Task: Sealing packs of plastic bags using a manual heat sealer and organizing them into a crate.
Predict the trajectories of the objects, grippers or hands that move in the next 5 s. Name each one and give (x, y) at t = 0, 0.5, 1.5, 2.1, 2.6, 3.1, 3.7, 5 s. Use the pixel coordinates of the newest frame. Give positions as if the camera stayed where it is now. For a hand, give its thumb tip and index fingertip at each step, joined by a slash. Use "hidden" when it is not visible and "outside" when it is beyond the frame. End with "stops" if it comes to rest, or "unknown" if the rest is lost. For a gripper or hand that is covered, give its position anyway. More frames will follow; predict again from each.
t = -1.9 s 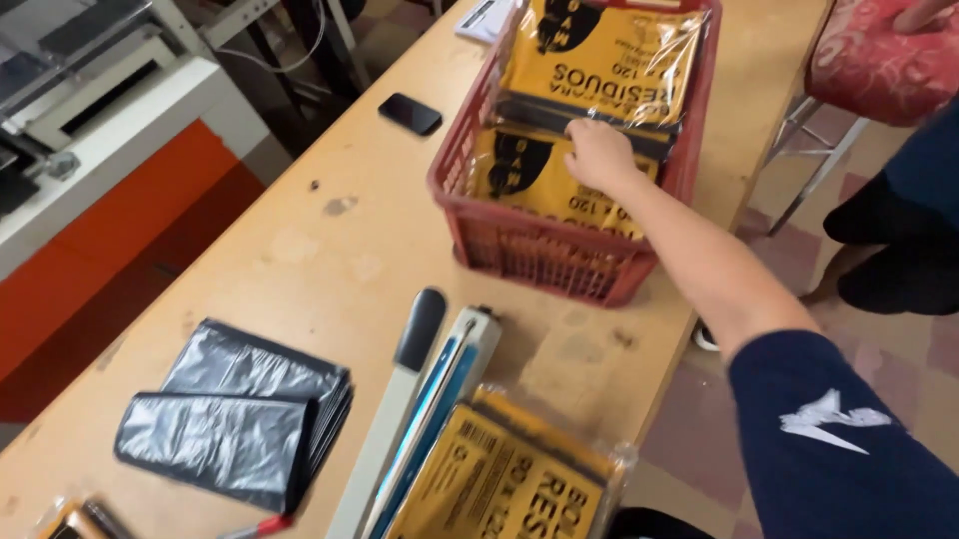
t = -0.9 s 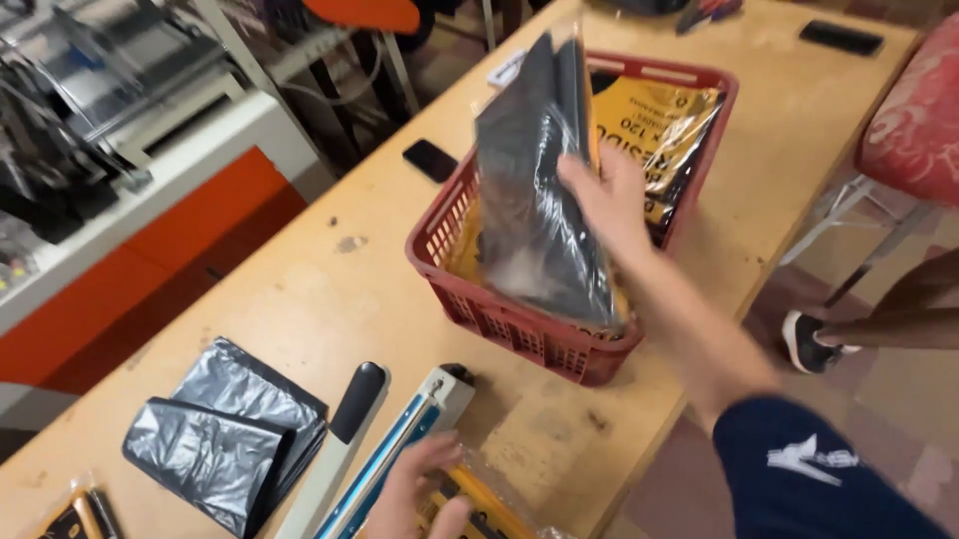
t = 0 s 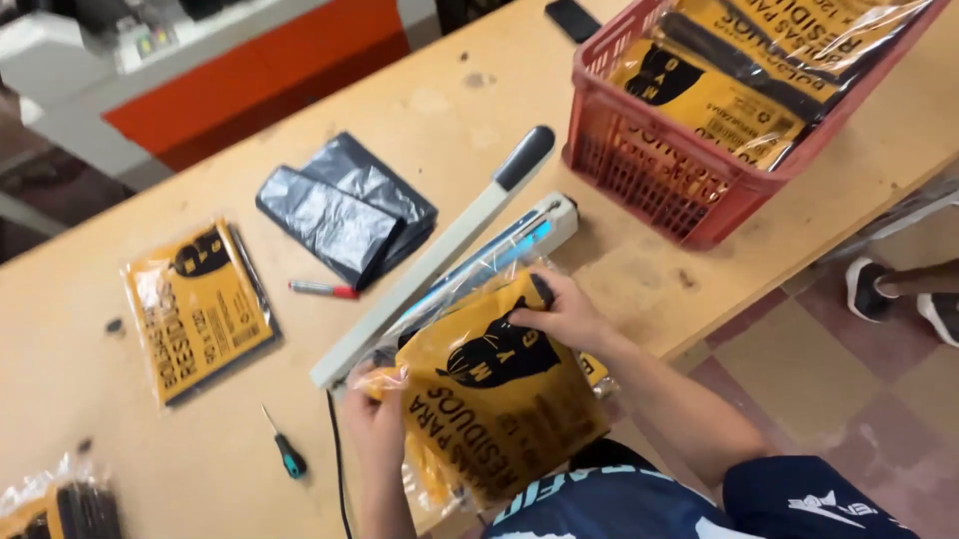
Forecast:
yellow pack of trash bags: (494, 382) (499, 396) (507, 381) (497, 375) (496, 370) (494, 355) (498, 366) (132, 498)
white manual heat sealer: (442, 277) (442, 277) (442, 277) (456, 263) (454, 274) (450, 280) (452, 284) (459, 273)
left hand: (402, 375)/(387, 366) (400, 347)/(405, 349) (386, 363)/(382, 349) (378, 356)/(367, 364) (394, 363)/(382, 372) (440, 360)/(432, 374) (447, 368)/(435, 388) outside
right hand: (509, 320)/(511, 302) (503, 264)/(504, 273) (491, 254)/(488, 253) (440, 247)/(463, 244) (440, 259)/(467, 256) (443, 264)/(472, 255) (445, 263)/(475, 256) (220, 412)/(223, 359)

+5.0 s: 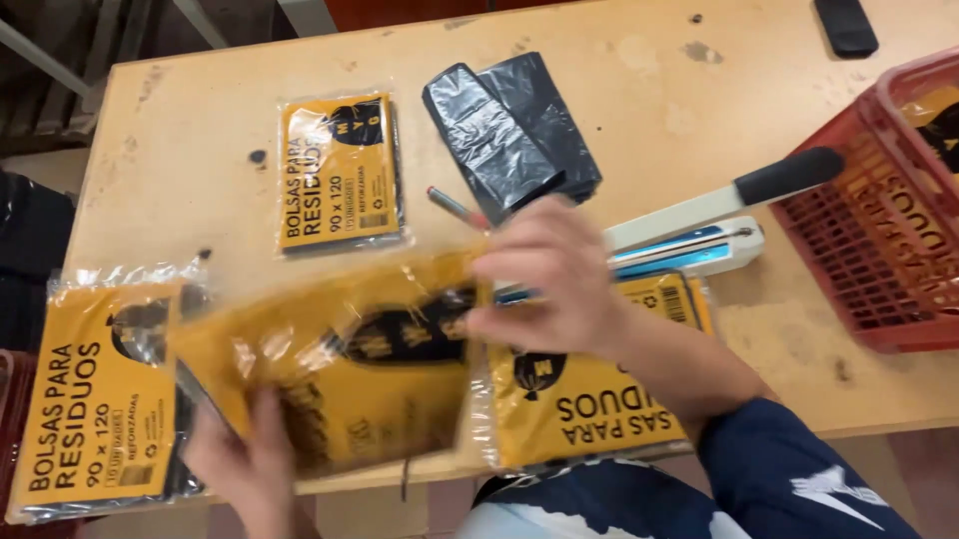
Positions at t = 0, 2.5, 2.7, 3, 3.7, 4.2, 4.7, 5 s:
yellow pack of trash bags: (337, 359) (328, 178) stops
yellow pack of trash bags: hidden outside outside (786, 381) (616, 380) (612, 354) stops
left hand: (265, 381)/(254, 386) (937, 331)/(910, 254) (880, 355)/(856, 280) (654, 362)/(622, 332) (539, 327)/(540, 314) (533, 313)/(529, 298) (521, 296)/(530, 308) (509, 300)/(520, 300)
right hand: (474, 328)/(491, 273) outside outside (892, 377)/(949, 331) (655, 291)/(656, 289) (656, 257)/(658, 261) (651, 256)/(660, 268) (659, 263)/(652, 262)

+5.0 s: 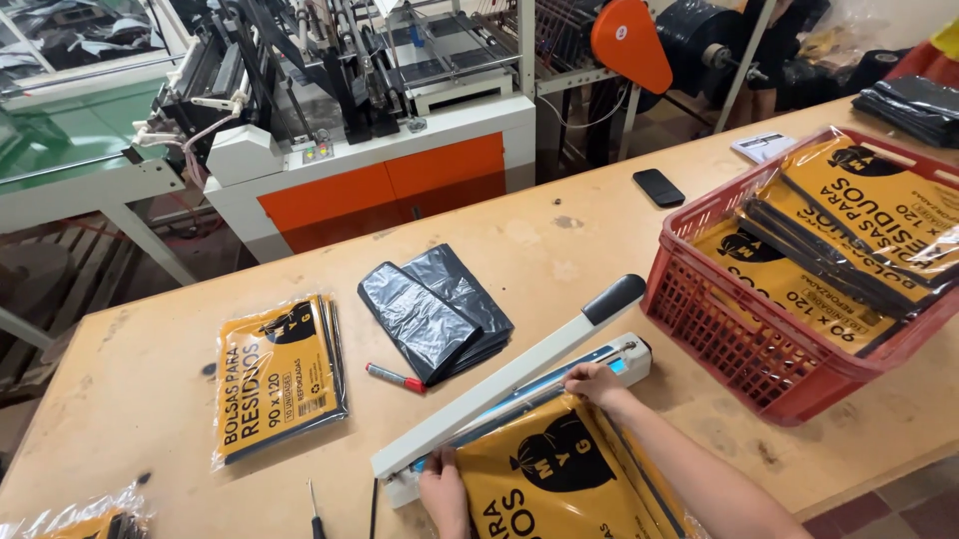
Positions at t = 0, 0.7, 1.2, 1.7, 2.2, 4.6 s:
yellow pack of trash bags: (542, 479) (533, 473) (541, 486) (549, 527) (545, 532) hidden
left hand: (444, 448)/(456, 447) (426, 451)/(432, 452) (438, 470)/(427, 467) (439, 468)/(442, 453) (434, 471)/(426, 455) unknown
right hand: (568, 383)/(562, 384) (562, 390)/(560, 394) (567, 391)/(566, 394) (563, 379)/(558, 377) (543, 369)/(549, 370) (509, 377)/(527, 371)

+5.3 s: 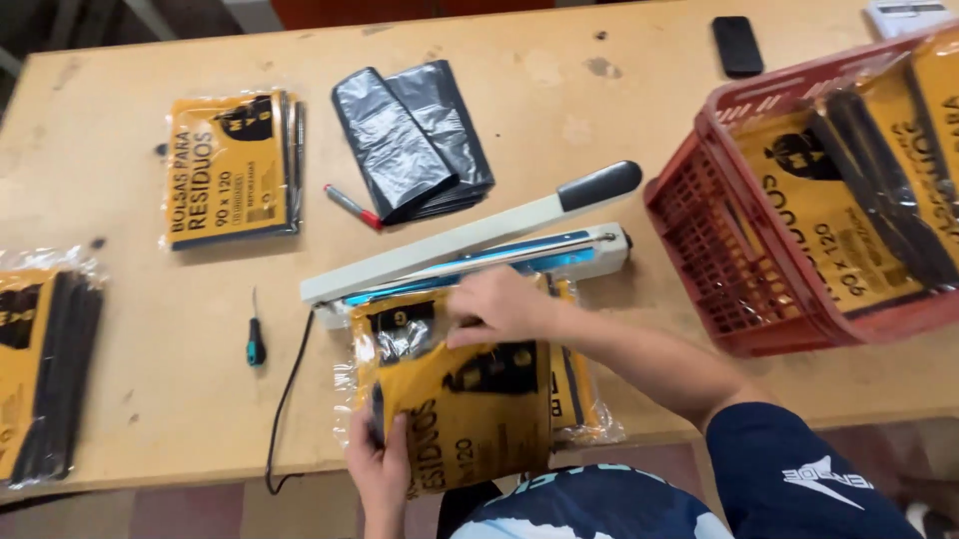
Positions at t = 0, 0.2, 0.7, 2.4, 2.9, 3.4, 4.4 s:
yellow pack of trash bags: (462, 407) (443, 427) (283, 336) hidden (223, 146) stops
yellow pack of trash bags: (926, 127) (926, 127) (926, 127) (926, 127) outside outside (398, 481)
left hand: (398, 414)/(391, 414) (372, 450)/(355, 445) (97, 406)/(94, 409) unknown
right hand: (447, 345)/(454, 314) (418, 399)/(453, 373) (185, 349)/(240, 305) (800, 192)/(809, 186) (910, 150)/outside outside (520, 341)/(525, 317)

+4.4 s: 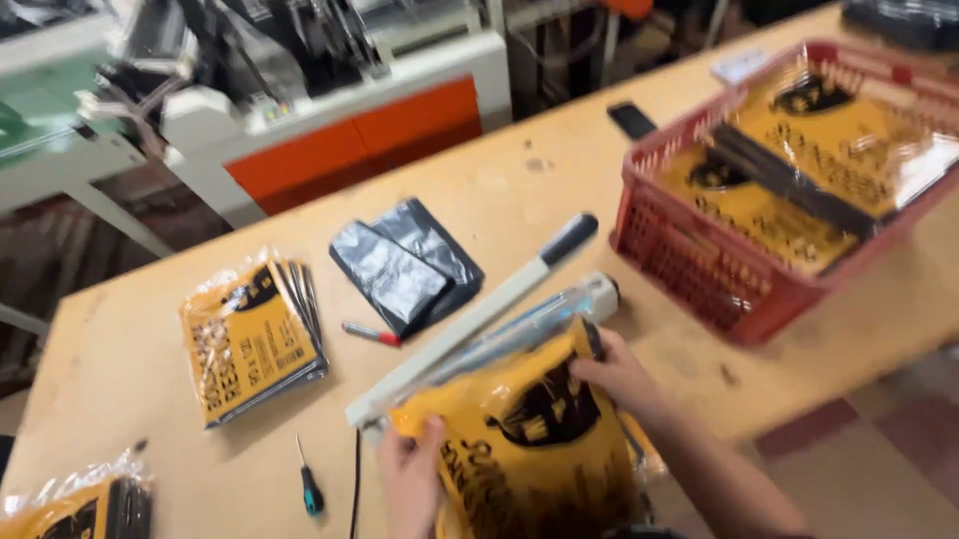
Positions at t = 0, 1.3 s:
left hand: (438, 420)/(428, 401) (439, 427)/(412, 417)
right hand: (567, 368)/(562, 349) (530, 333)/(531, 336)

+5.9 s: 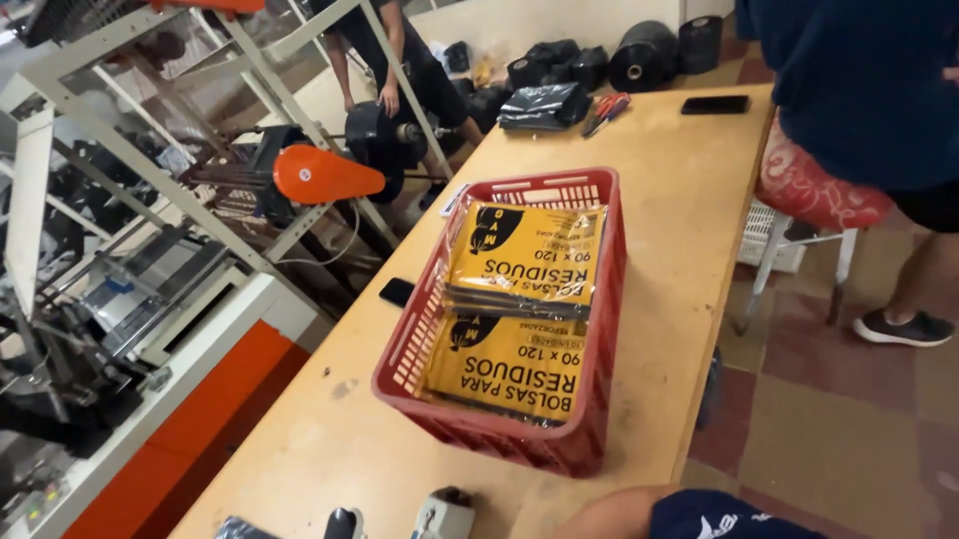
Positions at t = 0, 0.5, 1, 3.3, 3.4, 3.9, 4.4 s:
yellow pack of trash bags: (527, 252) (527, 252) (527, 252) (548, 260) (543, 257) (455, 297) outside

